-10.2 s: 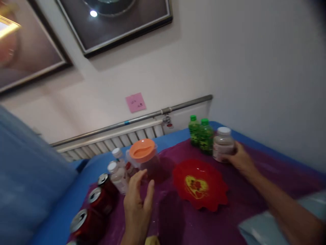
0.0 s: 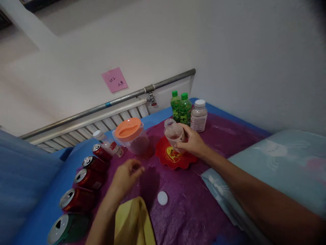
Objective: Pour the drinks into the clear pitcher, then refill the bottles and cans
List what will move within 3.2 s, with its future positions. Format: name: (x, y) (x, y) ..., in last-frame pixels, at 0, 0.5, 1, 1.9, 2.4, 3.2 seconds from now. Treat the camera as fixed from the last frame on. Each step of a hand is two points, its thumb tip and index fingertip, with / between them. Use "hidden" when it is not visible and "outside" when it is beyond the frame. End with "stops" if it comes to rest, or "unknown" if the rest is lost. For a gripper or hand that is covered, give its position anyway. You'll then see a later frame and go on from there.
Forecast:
clear bottle with cream label: (175, 134) (173, 135) (172, 142) (214, 121) (211, 121) (211, 121)
white bottle cap: (162, 197) (159, 179) (160, 135) (217, 103) stops
clear bottle with red label: (108, 144) (108, 144) (108, 144) (108, 144) (108, 144) (108, 157)
left hand: (144, 168)/(143, 164) (158, 183)/(159, 175) (165, 137)/(159, 133) (160, 142)/(153, 137) (152, 139)/(148, 134) (90, 143)/(82, 140)
right hand: (175, 144)/(173, 126) (176, 146)/(172, 127) (177, 151)/(167, 131) (211, 124)/(218, 112) (212, 120)/(226, 103) (178, 149)/(172, 136)

